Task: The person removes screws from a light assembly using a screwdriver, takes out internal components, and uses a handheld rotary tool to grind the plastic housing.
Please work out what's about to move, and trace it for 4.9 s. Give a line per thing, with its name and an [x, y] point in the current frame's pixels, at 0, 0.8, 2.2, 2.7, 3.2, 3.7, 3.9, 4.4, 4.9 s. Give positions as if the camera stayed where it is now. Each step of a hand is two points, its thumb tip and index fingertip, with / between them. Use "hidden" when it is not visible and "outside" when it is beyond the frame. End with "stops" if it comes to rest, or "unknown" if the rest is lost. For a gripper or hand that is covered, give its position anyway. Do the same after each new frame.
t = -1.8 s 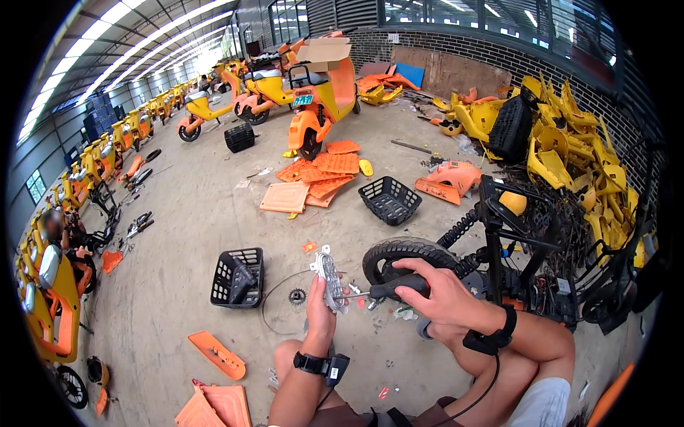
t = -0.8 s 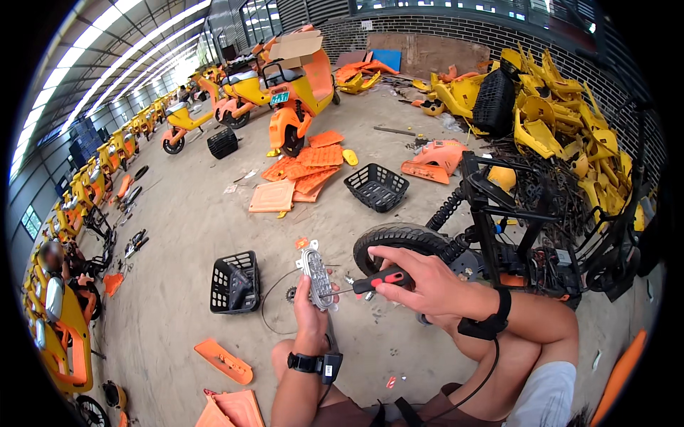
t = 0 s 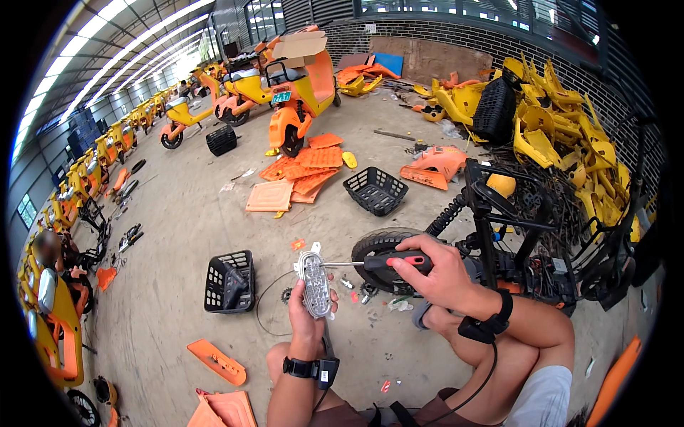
black and red screwdriver: [379, 263] [385, 264] [384, 266] [372, 269] [368, 273] [381, 274] [384, 274] [372, 275] [376, 277]
left hand: [298, 281]/[317, 269] [312, 281]/[320, 268] [315, 279]/[325, 274] [325, 283]/[307, 263] [328, 289]/[312, 267] [338, 289]/[326, 269] [340, 289]/[328, 269] [332, 288]/[320, 270] [332, 287]/[320, 270]
right hand: [396, 265]/[403, 249] [401, 258]/[406, 255] [394, 274]/[400, 237] [389, 281]/[388, 244] [377, 276]/[385, 238] [392, 278]/[399, 247] [395, 275]/[402, 245] [385, 279]/[391, 239] [387, 283]/[391, 244]

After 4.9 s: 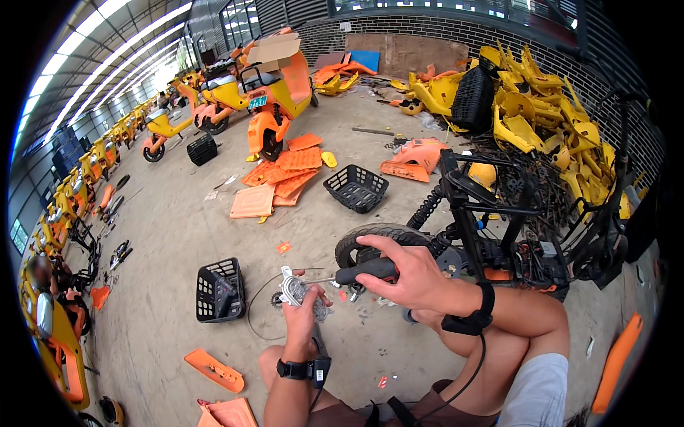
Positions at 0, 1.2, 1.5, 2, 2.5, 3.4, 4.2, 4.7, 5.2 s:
silver oval LED light assembly: [299, 294] [272, 326] [283, 326] [291, 322] [291, 301] [302, 297] stops
black and red screwdriver: [351, 275] [316, 350] [332, 356] [355, 346] [349, 290] [346, 282] [350, 285] stops
left hand: [314, 288]/[301, 272] [273, 332]/[255, 303] [284, 332]/[277, 308] [304, 318]/[272, 295] [306, 295]/[290, 277] [312, 288]/[309, 274] stops
right hand: [363, 281]/[363, 242] [350, 401]/[332, 395] [377, 402]/[358, 390] [392, 373]/[384, 361] [364, 305]/[367, 282] [379, 292]/[361, 277] [360, 302]/[366, 272] [361, 293]/[366, 277] [368, 297]/[366, 278]

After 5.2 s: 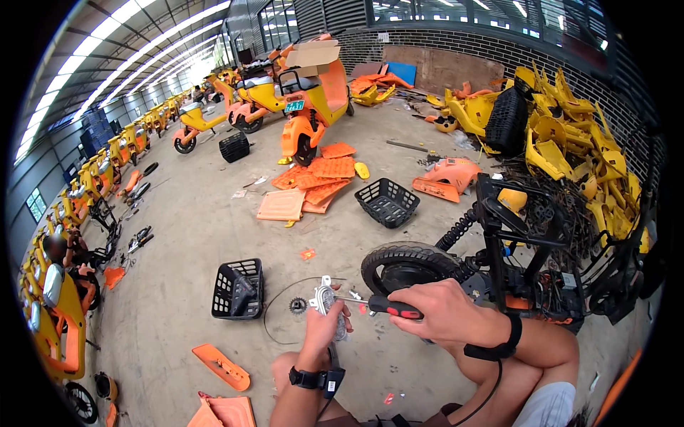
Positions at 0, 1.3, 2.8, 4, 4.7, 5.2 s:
black and red screwdriver: [382, 304] [383, 300] [393, 308] [387, 319] stops
left hand: [340, 302]/[338, 289] [341, 306]/[336, 288] [342, 298]/[331, 279] [294, 292]/[322, 295] [313, 292]/[331, 297] [313, 290]/[332, 298]
right hand: [397, 318]/[397, 299] [393, 304]/[393, 295] [401, 299]/[400, 310] [397, 326]/[397, 311] [397, 326]/[397, 315] [395, 328]/[390, 309]

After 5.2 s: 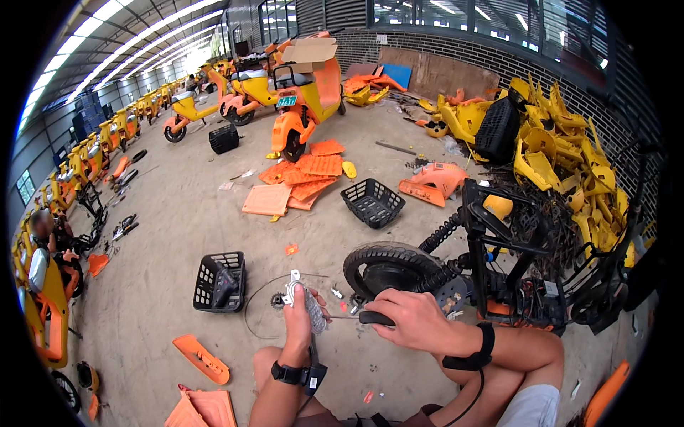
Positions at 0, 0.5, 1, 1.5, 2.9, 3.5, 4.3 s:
black and red screwdriver: [368, 317] [360, 300] [363, 307] [367, 307] [362, 316] [359, 319] [381, 307]
left hand: [296, 286]/[314, 295] [290, 286]/[307, 294] [307, 288]/[315, 294] [310, 291]/[314, 294] [286, 283]/[306, 292] [290, 286]/[308, 294] [272, 285]/[299, 287]
right hand: [376, 326]/[371, 307] [377, 295]/[380, 273] [381, 294]/[383, 277] [382, 302]/[383, 286] [386, 326]/[374, 310] [373, 331]/[371, 313] [398, 318]/[391, 296]

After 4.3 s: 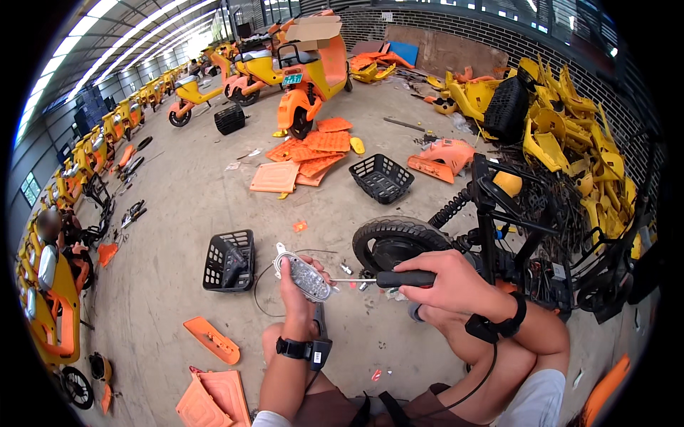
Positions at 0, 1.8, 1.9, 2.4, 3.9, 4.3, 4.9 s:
silver oval LED light assembly: [305, 276] [327, 279] stops
black and red screwdriver: [389, 280] [394, 262] [386, 266] [378, 271] [376, 280] stops
left hand: [280, 259]/[307, 261] [290, 260]/[338, 264] [288, 261]/[337, 266] [290, 262]/[332, 267] [289, 260]/[332, 262] [293, 260]/[335, 264] [299, 260]/[334, 265]
right hand: [407, 291]/[400, 268] [407, 273]/[403, 255] [400, 277]/[398, 257] [392, 282]/[389, 263] [392, 290]/[387, 270] [390, 294]/[385, 275] [393, 288]/[389, 272]

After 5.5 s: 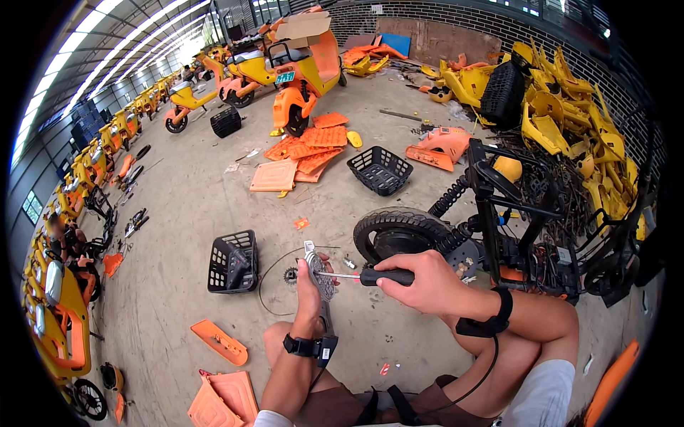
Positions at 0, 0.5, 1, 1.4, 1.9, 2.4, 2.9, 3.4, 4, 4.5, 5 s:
silver oval LED light assembly: [320, 273] [315, 271] [312, 272] [312, 272] [311, 271] [309, 272] [319, 274] [361, 303] [383, 310] [399, 307] [397, 308]
black and red screwdriver: [371, 276] [379, 283] [375, 288] [371, 292] [371, 292] [376, 286] [384, 239] [405, 251] [402, 180] [401, 176] [416, 7]
left hand: [296, 258]/[325, 259] [279, 256]/[319, 256] [276, 256]/[317, 257] [281, 255]/[319, 259] [283, 257]/[317, 259] [279, 261]/[314, 258] [299, 256]/[325, 260] [377, 309]/[361, 297] [396, 317]/[377, 308] [411, 315]/[391, 307] [407, 316]/[388, 308]
right hand: [385, 283]/[381, 268] [394, 290]/[390, 273] [390, 297]/[385, 280] [383, 299]/[381, 284] [381, 297]/[378, 283] [384, 284]/[381, 284] [392, 254]/[392, 237] [407, 254]/[409, 240] [402, 171]/[403, 158] [406, 171]/[404, 159] [420, 2]/outside

